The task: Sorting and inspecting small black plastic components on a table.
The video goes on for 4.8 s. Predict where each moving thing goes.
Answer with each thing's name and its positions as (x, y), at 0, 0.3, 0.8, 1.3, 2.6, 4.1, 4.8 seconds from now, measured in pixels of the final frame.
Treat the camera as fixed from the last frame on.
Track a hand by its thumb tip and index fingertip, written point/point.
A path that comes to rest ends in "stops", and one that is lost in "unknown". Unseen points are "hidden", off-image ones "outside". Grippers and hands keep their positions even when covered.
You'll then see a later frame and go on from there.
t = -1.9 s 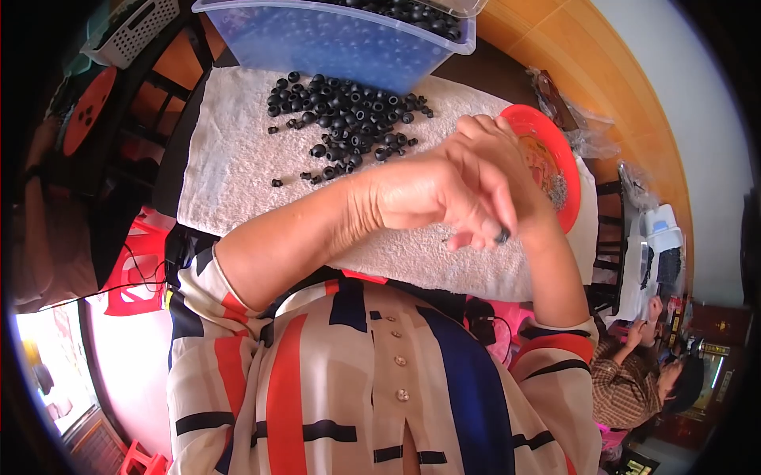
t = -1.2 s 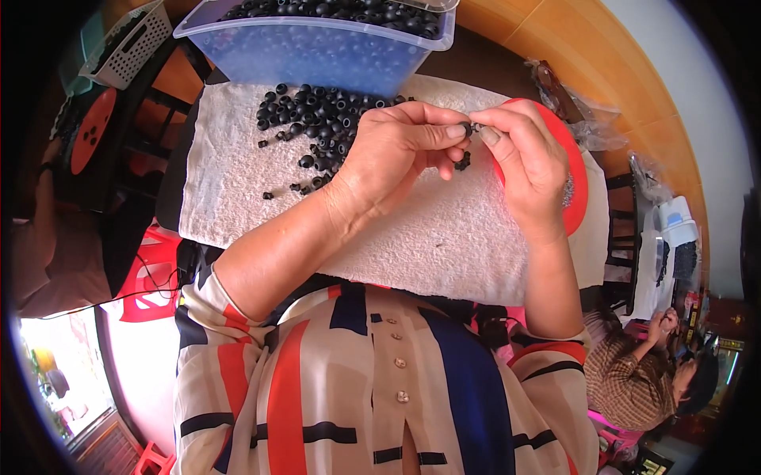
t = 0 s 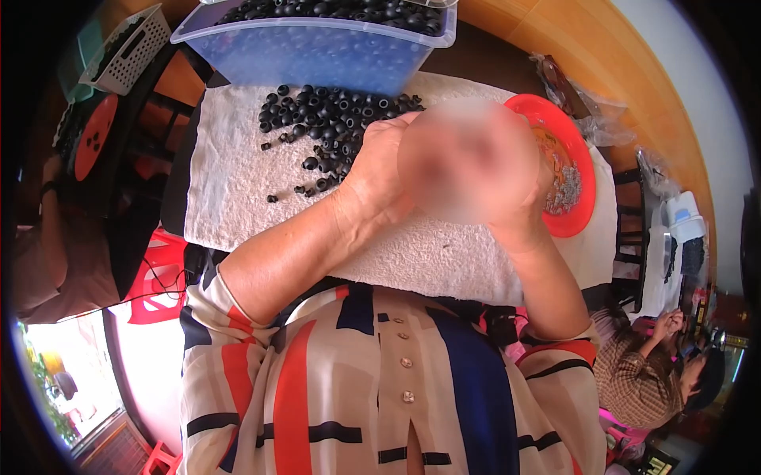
black round plastic shell: hidden hidden hidden hidden (412, 146) (446, 131) (460, 148)
left hand: (459, 134)/(464, 133) (450, 117)/(462, 136) (469, 134)/(463, 135) (254, 5)/outside (405, 154)/(408, 140) (436, 119)/(437, 119) (452, 143)/(461, 142)
right hand: (468, 145)/(480, 127) (471, 148)/(489, 133) (471, 148)/(485, 121) (507, 122)/(514, 104) (525, 143)/(524, 134) (551, 131)/(549, 120) (548, 139)/(546, 133)

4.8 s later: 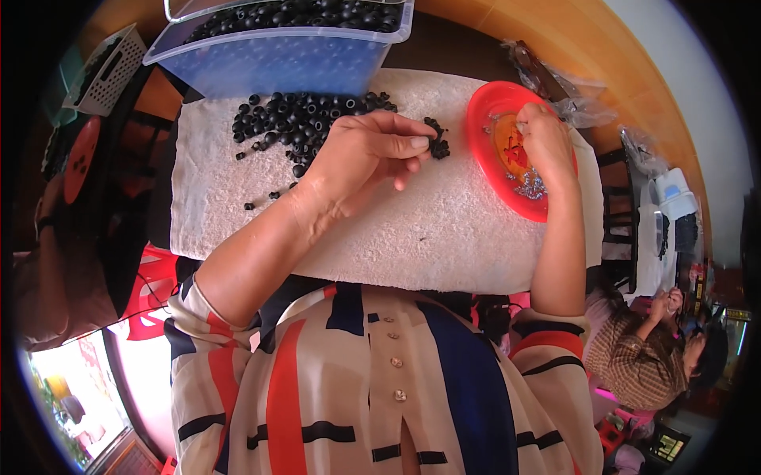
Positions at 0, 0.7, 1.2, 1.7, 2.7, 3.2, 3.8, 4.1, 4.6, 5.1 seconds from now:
black round plastic shell: (429, 141) (429, 127) (418, 113) (412, 113) (432, 128) (432, 133) (426, 132) (427, 139) stops
left hand: (420, 138)/(430, 136) (414, 122)/(425, 122) (403, 111)/(413, 112) (399, 112)/(404, 110) (420, 127)/(427, 126) (424, 131)/(426, 130) (413, 132)/(420, 131) (410, 137)/(422, 135) (415, 140)/(423, 136) (416, 142)/(420, 139)
right hand: (525, 126)/(523, 120) (438, 127)/(434, 119) (432, 131)/(432, 129) (427, 167)/(421, 160) (447, 126)/(443, 113) unknown

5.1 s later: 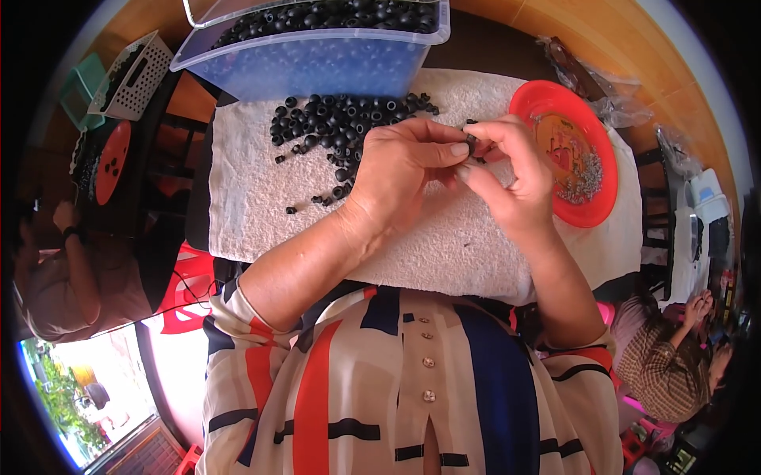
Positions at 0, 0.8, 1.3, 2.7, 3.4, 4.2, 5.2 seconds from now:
black round plastic shell: hidden hidden hidden hidden (441, 168) (464, 160) (467, 159)
left hand: (460, 144)/(464, 140) (479, 148)/(477, 152) (275, 6)/outside (377, 169)/(385, 150) (437, 179)/(439, 162) (455, 157)/(470, 149) (459, 156)/(470, 153)
right hand: (472, 159)/(473, 136) (476, 158)/(485, 137) (511, 138)/(516, 127) (542, 142)/(546, 133) (538, 129)/(535, 120) (558, 129)/(558, 125) (544, 137)/(545, 135)

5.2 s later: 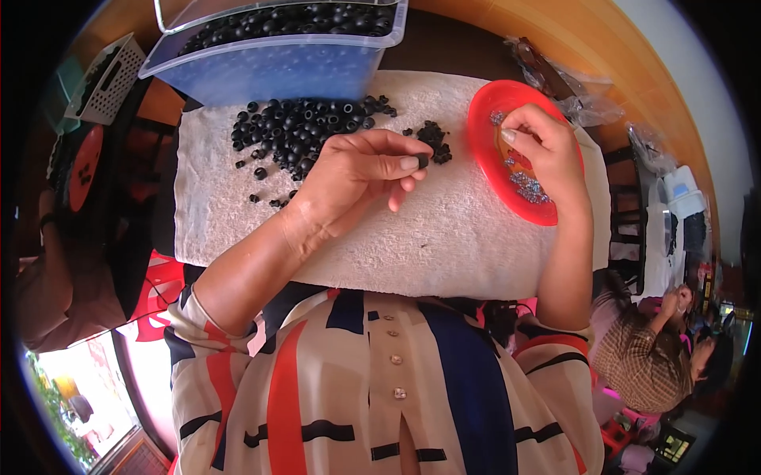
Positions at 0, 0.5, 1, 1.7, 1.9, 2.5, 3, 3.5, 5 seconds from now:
black round plastic shell: (422, 160) (416, 140) (417, 146) (384, 113) (371, 92) (365, 93) (385, 105) (391, 115) hidden
left hand: (414, 158)/(426, 154) (405, 139)/(418, 136) (407, 144)/(420, 140) (370, 110)/(388, 105) (351, 91)/(377, 85) (348, 89)/(365, 87) (368, 105)/(380, 103) (379, 114)/(384, 111) (374, 114)/(396, 126)
right hand: (505, 136)/(507, 135) (434, 139)/(429, 133) (434, 140)/(429, 130) outside/(465, 448) outside/(442, 459) (428, 123)/(413, 117) (407, 107)/(399, 93) (402, 113)/(394, 101) (408, 137)/(411, 118)

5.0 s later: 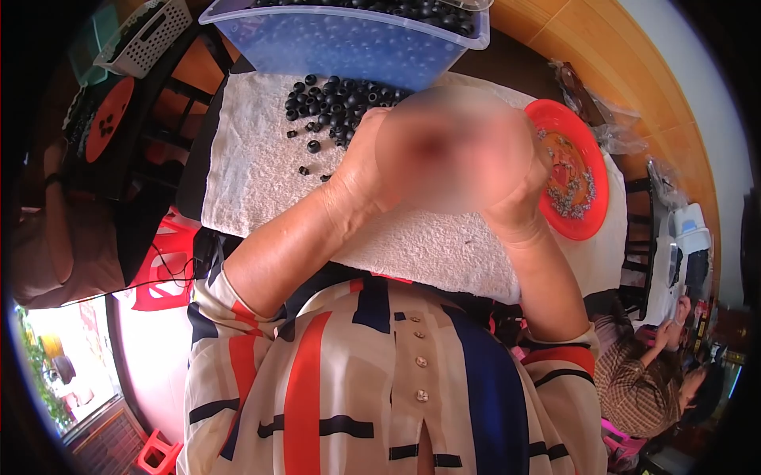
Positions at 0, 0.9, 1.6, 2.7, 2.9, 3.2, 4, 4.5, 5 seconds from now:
left hand: (444, 109)/(461, 125) outside (369, 130)/(366, 114) (457, 152)/(462, 137) (460, 150)/(462, 141) (459, 149)/(460, 154) (458, 151)/(460, 151) (460, 146)/(460, 151) (463, 146)/(464, 152)
right hand: (469, 138)/(479, 120) (500, 112)/(512, 95) (508, 119)/(509, 111) (481, 142)/(472, 145) (480, 144)/(472, 147) (481, 146)/(476, 146) (484, 150)/(483, 144) (484, 150)/(485, 144) (487, 151)/(490, 145)

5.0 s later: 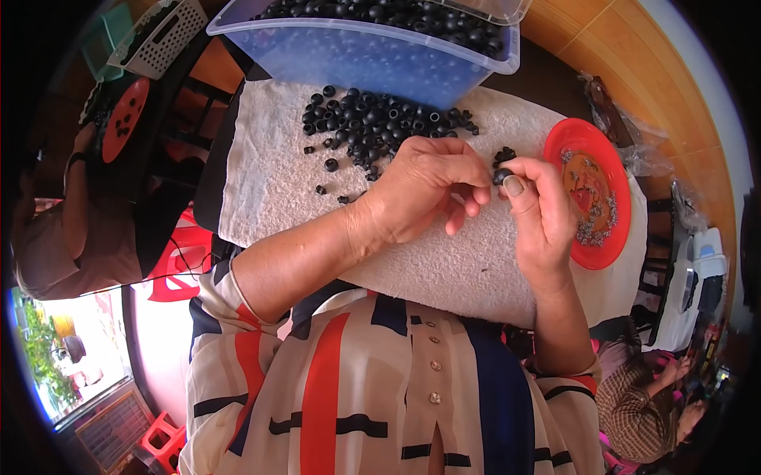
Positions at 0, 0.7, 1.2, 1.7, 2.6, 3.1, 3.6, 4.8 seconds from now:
black round plastic shell: (502, 177) (518, 168) (503, 174) (488, 174) (479, 166) (486, 170) (493, 173) (490, 152)
left hand: (485, 173)/(486, 178) (481, 187)/(482, 185) (489, 176)/(504, 162) (486, 183)/(487, 168) (477, 173)/(487, 153) (473, 169)/(482, 157) (486, 168)/(491, 164) (480, 148)/(488, 148)
right hand: (509, 179)/(513, 172) (523, 171)/(523, 163) (521, 167)/(502, 178) (514, 168)/(502, 178) (601, 175)/(599, 163) (586, 184)/(589, 177) (527, 176)/(529, 169) (511, 163)/(509, 145)

